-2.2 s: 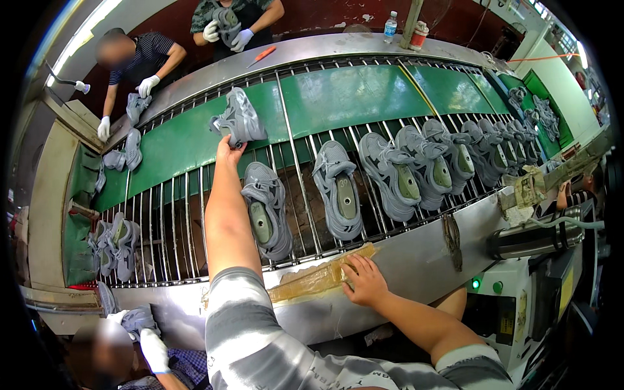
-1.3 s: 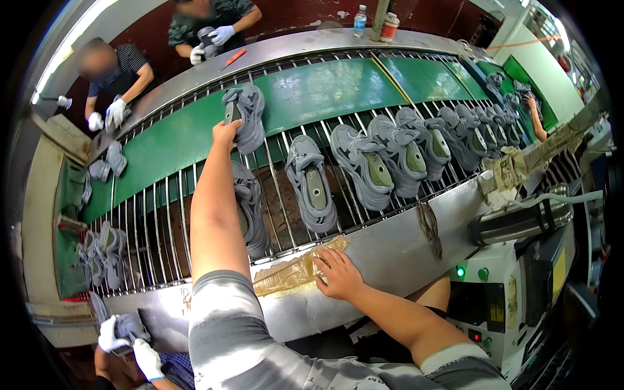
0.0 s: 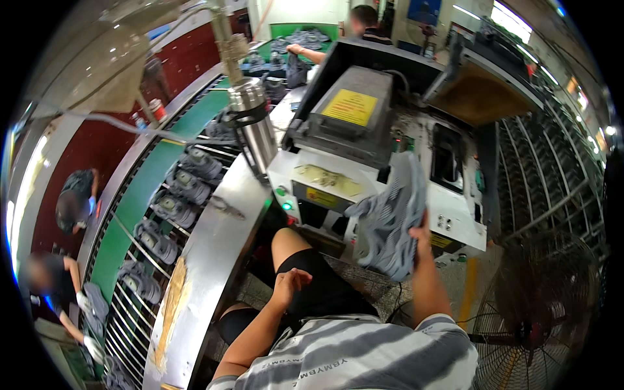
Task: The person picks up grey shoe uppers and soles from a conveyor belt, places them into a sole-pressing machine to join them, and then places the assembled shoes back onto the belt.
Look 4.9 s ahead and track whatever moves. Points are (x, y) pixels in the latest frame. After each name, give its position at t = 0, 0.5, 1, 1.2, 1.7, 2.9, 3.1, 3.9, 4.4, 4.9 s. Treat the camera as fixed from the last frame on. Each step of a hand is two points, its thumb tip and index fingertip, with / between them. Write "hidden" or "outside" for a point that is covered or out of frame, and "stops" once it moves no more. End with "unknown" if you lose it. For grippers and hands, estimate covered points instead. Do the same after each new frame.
grey sneaker: (392, 216) (469, 143) (457, 153) stops
grey sneaker: hidden (355, 115) (355, 115) (355, 115) (355, 115) (376, 124) (280, 190) (168, 334) (143, 302) (138, 296)
left hand: (293, 269)/(307, 278) (316, 264)/(322, 270) (321, 258)/(322, 266) (342, 257)/(337, 262) (356, 240)/(356, 243) (205, 318)/(209, 322) (233, 298)/(222, 286) (185, 339)/(172, 348) (148, 304)/(139, 312) (155, 305)/(141, 310)
right hand: (411, 231)/(419, 199) (470, 132)/(485, 121) (453, 149)/(468, 144) (469, 202)/(473, 199) (435, 262)/(435, 266) (356, 138)/(379, 131) (298, 217)/(285, 202) (254, 273)/(249, 269) (236, 265)/(233, 263) (215, 271)/(214, 269)

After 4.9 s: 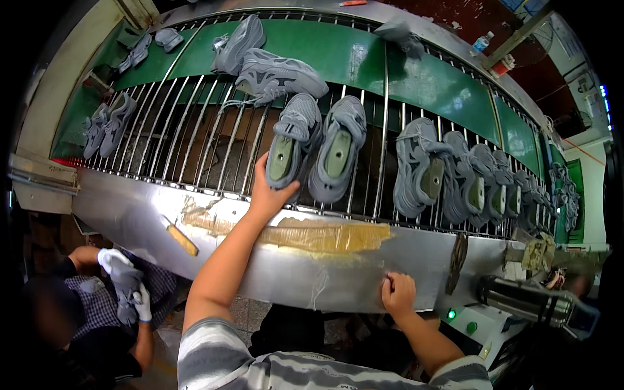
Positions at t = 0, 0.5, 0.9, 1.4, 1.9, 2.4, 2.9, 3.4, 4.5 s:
grey sneaker: (280, 78) (288, 73) (278, 67) (248, 353) outside (515, 372) (511, 351) (517, 356) hidden
grey sneaker: (337, 148) (337, 148) (337, 148) (337, 148) (337, 148) (337, 148) (337, 148) (337, 148) (365, 148)
left hand: (295, 185)/(269, 155) (298, 83)/(321, 64) (280, 75)/(271, 47) (147, 361)/(163, 260) (447, 360)/(453, 354) (378, 293)/(381, 294) (375, 295)/(378, 296) (437, 326)/(436, 312) (368, 165)/(338, 139)
right hand: (388, 280)/(390, 278) (387, 282)/(390, 283) (385, 281)/(389, 283) (370, 334)/(358, 301) outside/(447, 378) (523, 374)/(526, 376) (521, 346)/(522, 352) (492, 373)/(498, 373) outside

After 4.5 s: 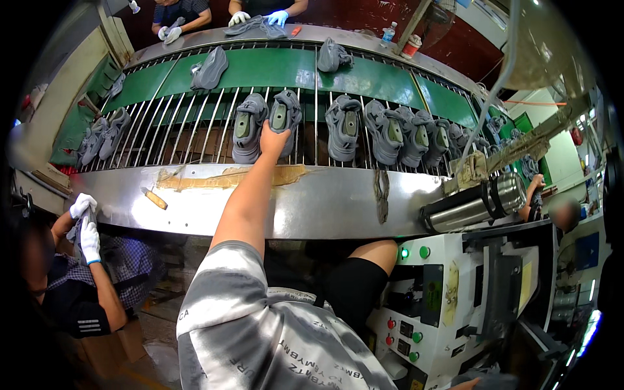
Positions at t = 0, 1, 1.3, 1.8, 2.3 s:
grey sneaker: (485, 381) (478, 347) (366, 246) (197, 189) (214, 125)
left hand: (288, 131)/(266, 120) (251, 148)/(246, 149) (294, 295)/(307, 237) (204, 219)/(186, 206) (222, 137)/(203, 131)
right hand: (488, 373)/(490, 377) (454, 353)/(468, 337) (373, 282)/(373, 244) (300, 270)/(289, 250) (363, 228)/(361, 217)

